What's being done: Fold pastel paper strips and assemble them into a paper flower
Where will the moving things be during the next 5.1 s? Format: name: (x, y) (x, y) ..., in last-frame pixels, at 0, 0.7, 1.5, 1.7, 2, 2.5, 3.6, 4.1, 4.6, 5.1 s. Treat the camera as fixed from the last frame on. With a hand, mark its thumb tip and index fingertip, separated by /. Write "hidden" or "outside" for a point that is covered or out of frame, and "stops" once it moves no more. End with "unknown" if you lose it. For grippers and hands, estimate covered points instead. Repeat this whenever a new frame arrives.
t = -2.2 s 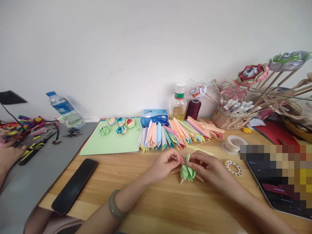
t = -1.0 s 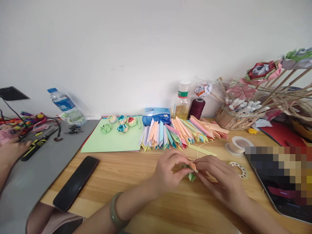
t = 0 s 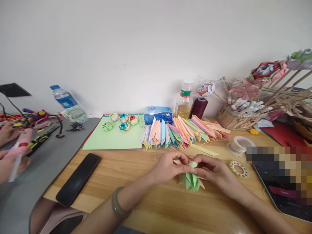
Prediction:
green and peach paper flower: (192, 179) (191, 177) (190, 176) (190, 175) (191, 173) (188, 166) (189, 159) (188, 158) (187, 169) (185, 172)
left hand: (197, 169)/(187, 167) (195, 167)/(186, 165) (189, 168)/(186, 164) (189, 167)/(186, 165) (187, 154)/(187, 153) (184, 156)/(184, 158) (187, 155)/(184, 155) (185, 152)/(182, 154) (187, 156)/(186, 159) (188, 157)/(187, 159)
right hand: (190, 169)/(193, 171) (191, 165)/(191, 167) (189, 166)/(192, 169) (191, 166)/(193, 170) (195, 166)/(193, 170) (200, 167)/(197, 167) (193, 158)/(198, 168) (197, 161)/(197, 157) (190, 170)/(187, 165) (188, 170)/(186, 168)

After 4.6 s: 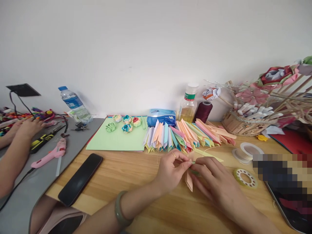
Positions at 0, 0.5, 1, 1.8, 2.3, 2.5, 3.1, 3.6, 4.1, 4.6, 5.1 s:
green and peach paper flower: (190, 175) (188, 178) (194, 179) (196, 176) (193, 176) (191, 174) (196, 173) (194, 170) (193, 171) (193, 172) (189, 171)
left hand: (190, 161)/(189, 165) (192, 162)/(190, 164) (192, 163)/(189, 167) (190, 160)/(187, 162) (188, 158)/(186, 160) (186, 156)/(185, 158) (208, 198)/(208, 169) (202, 178)/(199, 166) (197, 176)/(196, 171) (200, 178)/(197, 171) (195, 173)/(192, 172)
right hand: (193, 176)/(190, 171) (191, 176)/(189, 173) (198, 170)/(193, 169) (202, 165)/(197, 165) (205, 166)/(198, 164) (205, 161)/(198, 157) (199, 164)/(201, 171) (201, 162)/(203, 172) (200, 165)/(203, 175) (197, 166)/(200, 175) (198, 166)/(202, 175)

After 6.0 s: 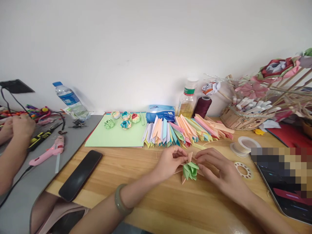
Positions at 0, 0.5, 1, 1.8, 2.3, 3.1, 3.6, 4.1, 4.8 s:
green and peach paper flower: (190, 170) (193, 173) (193, 171) (197, 171) (197, 171) (193, 178) (195, 181) (196, 183) (199, 187)
left hand: (192, 157)/(187, 157) (194, 164)/(193, 160) (192, 163)/(191, 163) (192, 166)/(197, 166) (192, 166)/(197, 167) (198, 165)/(190, 164) (199, 172)/(194, 167) (200, 174)/(191, 165) (202, 177)/(194, 173)
right hand: (199, 165)/(196, 166) (194, 162)/(192, 160) (194, 164)/(194, 161) (201, 168)/(203, 169) (201, 168)/(203, 170) (195, 165)/(195, 168) (195, 169)/(198, 172) (196, 172)/(199, 175) (196, 172)/(201, 175)

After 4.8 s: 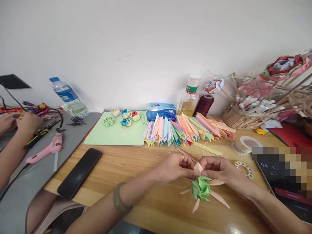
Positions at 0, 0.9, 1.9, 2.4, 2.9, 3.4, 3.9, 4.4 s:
green and peach paper flower: (201, 187) (194, 183) (181, 197) (181, 195) (197, 178) (201, 178) (198, 179) (202, 180)
left hand: (205, 177)/(196, 173) (202, 174)/(192, 169) (196, 161)/(190, 163) (193, 156)/(189, 161) (199, 172)/(198, 166) (200, 170)/(197, 166) (199, 170)/(200, 166) (202, 172)/(194, 165)
right hand: (198, 172)/(202, 175) (195, 172)/(195, 172) (201, 168)/(199, 171) (195, 183)/(193, 190) (206, 168)/(199, 166) (214, 177)/(207, 172) (206, 194)/(202, 181) (205, 189)/(206, 177)

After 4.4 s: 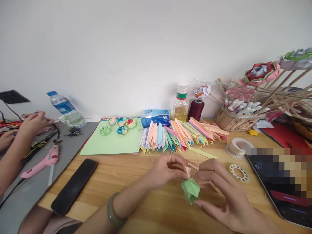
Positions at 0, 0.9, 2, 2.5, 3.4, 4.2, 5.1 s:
green and peach paper flower: (191, 187) (183, 182) (189, 184) (190, 182) (188, 184) (187, 183) (186, 183)
left hand: (191, 178)/(186, 171) (187, 170)/(180, 167) (190, 169)/(189, 168) (188, 170)/(190, 165) (192, 176)/(190, 166) (190, 173)/(190, 171) (192, 174)/(188, 172)
right hand: (196, 195)/(195, 183) (187, 197)/(187, 180) (188, 169)/(187, 167) (190, 170)/(189, 166) (189, 172)/(193, 175) (191, 172)/(192, 176) (191, 175)/(192, 178)

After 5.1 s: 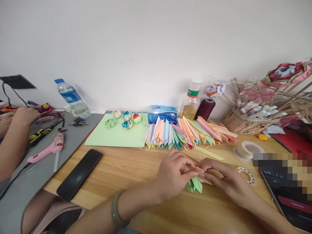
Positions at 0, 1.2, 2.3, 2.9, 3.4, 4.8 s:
green and peach paper flower: (195, 181) (200, 189) (195, 183) (195, 183) (193, 179) (195, 161)
left hand: (201, 173)/(196, 171) (206, 181)/(195, 175) (201, 174)/(191, 170) (201, 175)/(193, 170) (194, 169)/(191, 169) (193, 165)/(194, 166)
right hand: (200, 174)/(200, 177) (200, 178)/(198, 178) (194, 172)/(195, 174) (193, 174)/(193, 174) (192, 169)/(193, 172) (200, 166)/(202, 172)

